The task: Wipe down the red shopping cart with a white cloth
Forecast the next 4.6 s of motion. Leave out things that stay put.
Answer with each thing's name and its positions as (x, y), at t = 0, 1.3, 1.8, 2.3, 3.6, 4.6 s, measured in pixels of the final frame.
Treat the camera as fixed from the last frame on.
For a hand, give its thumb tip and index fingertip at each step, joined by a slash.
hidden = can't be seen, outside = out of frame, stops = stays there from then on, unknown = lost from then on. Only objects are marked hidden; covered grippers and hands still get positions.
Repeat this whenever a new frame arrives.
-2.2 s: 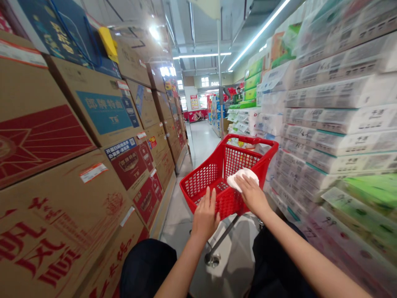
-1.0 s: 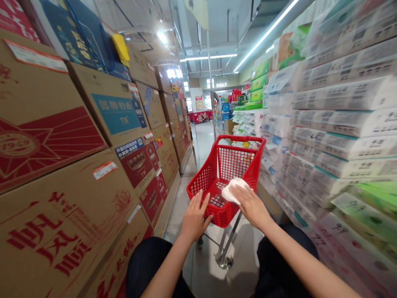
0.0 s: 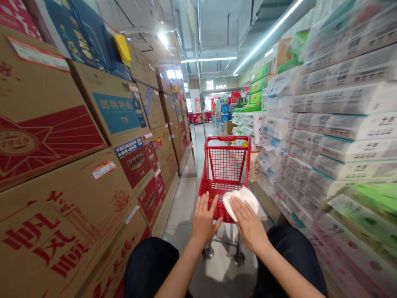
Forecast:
red shopping cart: (226, 182) (229, 181) (225, 184) (229, 187) (229, 189) (230, 189)
white cloth: (241, 202) (260, 200) (257, 208) (271, 205) (263, 191) (250, 189)
left hand: (220, 216)/(218, 196) (225, 211)/(234, 193) (221, 207)/(229, 190) (232, 209)/(242, 189) (219, 197)/(224, 179) (221, 193)/(224, 177)
right hand: (240, 219)/(230, 202) (258, 214)/(250, 195) (261, 224)/(251, 206) (261, 215)/(259, 197) (254, 197)/(249, 183) (242, 192)/(238, 179)

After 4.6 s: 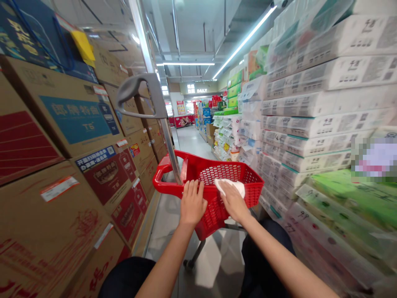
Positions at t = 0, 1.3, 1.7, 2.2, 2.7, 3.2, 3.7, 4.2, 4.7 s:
red shopping cart: (211, 192) (212, 193) (209, 191) (208, 191) (200, 186) (199, 183) (197, 186) (196, 186) (191, 187)
white cloth: (230, 189) (232, 188) (253, 187) (249, 196) (234, 205) (235, 198) (230, 201) (223, 205) (221, 194)
left hand: (202, 197)/(204, 181) (197, 197)/(201, 179) (193, 196)/(199, 176) (200, 198)/(198, 176) (207, 197)/(196, 183) (216, 204)/(202, 187) (220, 210)/(206, 190) (214, 215)/(209, 194) (205, 215)/(204, 195)
right hand: (222, 194)/(218, 181) (227, 194)/(220, 182) (246, 192)/(242, 180) (242, 201)/(236, 188) (240, 220)/(228, 206) (234, 206)/(226, 199) (237, 215)/(226, 203) (232, 220)/(219, 208) (224, 203)/(215, 198)

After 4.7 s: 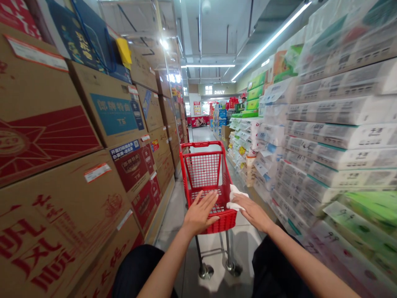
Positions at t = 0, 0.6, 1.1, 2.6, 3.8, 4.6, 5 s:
red shopping cart: (207, 187) (206, 190) (207, 186) (217, 185) (225, 171) (231, 169) (231, 166)
white cloth: (237, 199) (211, 205) (219, 188) (228, 181) (239, 175) (259, 184) (241, 189)
left hand: (220, 217)/(221, 197) (192, 211)/(192, 192) (210, 210)/(201, 191) (207, 208)/(204, 191) (226, 198)/(223, 180) (223, 196)/(225, 177) (228, 193)/(229, 176)
right hand: (240, 208)/(231, 201) (219, 216)/(207, 205) (224, 196)/(214, 186) (232, 191)/(224, 180) (239, 184)/(234, 174) (257, 196)/(252, 184) (239, 201)/(233, 186)

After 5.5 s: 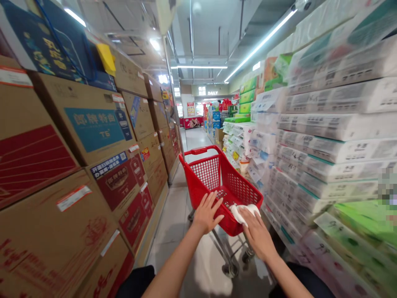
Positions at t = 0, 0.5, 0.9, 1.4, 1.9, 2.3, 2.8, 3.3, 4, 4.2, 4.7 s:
red shopping cart: (218, 189) (221, 199) (218, 205) (218, 206) (217, 211) (218, 209) (220, 210) stops
white cloth: (245, 214) (265, 222) (255, 222) (253, 213) (260, 208) (238, 210) (256, 211) (234, 211) (240, 212) (237, 212) (260, 216)
left hand: (223, 216)/(223, 198) (236, 224)/(237, 206) (223, 225)/(229, 208) (228, 225)/(228, 202) (221, 222)/(225, 201) (220, 221)/(221, 200) (217, 221)/(219, 197) (215, 219)/(217, 197) (218, 220)/(222, 202) (214, 220)/(220, 203) (223, 224)/(225, 204)
right hand: (245, 224)/(238, 209) (252, 225)/(251, 209) (247, 230)/(240, 213) (245, 222)/(242, 206) (255, 214)/(250, 201) (233, 217)/(227, 203) (250, 216)/(244, 204) (229, 219)/(222, 205) (235, 220)/(229, 205) (234, 221)/(227, 206) (249, 219)/(244, 206)

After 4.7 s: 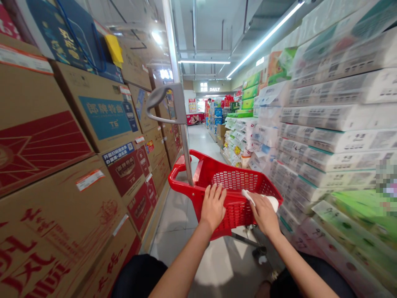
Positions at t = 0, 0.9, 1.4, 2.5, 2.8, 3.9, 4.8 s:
red shopping cart: (225, 194) (219, 191) (213, 193) (211, 192) (212, 192) (213, 191) (226, 193)
white cloth: (261, 201) (263, 211) (249, 215) (248, 210) (242, 218) (220, 211) (235, 202)
left hand: (226, 208)/(228, 190) (224, 201)/(215, 183) (221, 212)/(214, 193) (228, 228)/(222, 202) (218, 225)/(214, 199) (209, 220)/(206, 199) (231, 220)/(220, 198)
right hand: (251, 204)/(246, 192) (256, 220)/(252, 203) (253, 226)/(244, 215) (254, 221)/(246, 209) (245, 231)/(238, 219) (223, 218)/(217, 211) (236, 210)/(227, 198)

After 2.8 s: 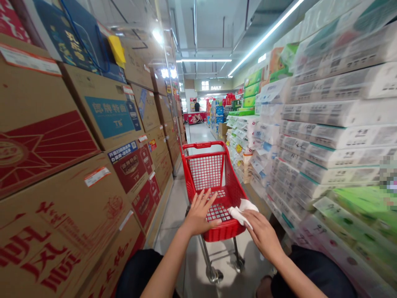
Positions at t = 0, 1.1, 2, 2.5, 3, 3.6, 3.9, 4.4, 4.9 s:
red shopping cart: (213, 189) (215, 188) (227, 189) (232, 188) stops
white cloth: (243, 213) (222, 207) (236, 198) (258, 183) (268, 177) (253, 185) (254, 185) (262, 180) (237, 198)
left hand: (219, 220)/(216, 195) (210, 215)/(208, 195) (232, 215)/(222, 194) (227, 216)/(224, 197) (224, 215)/(222, 197) (225, 216)/(222, 197) (228, 215)/(223, 196) (228, 217)/(223, 197) (229, 218)/(224, 197)
right hand: (246, 226)/(239, 214) (225, 213)/(218, 206) (237, 206)/(228, 194) (261, 195)/(251, 181) (273, 188)/(263, 175) (260, 196)/(247, 184) (258, 195)/(247, 182) (269, 191)/(256, 179) (247, 209)/(234, 197)

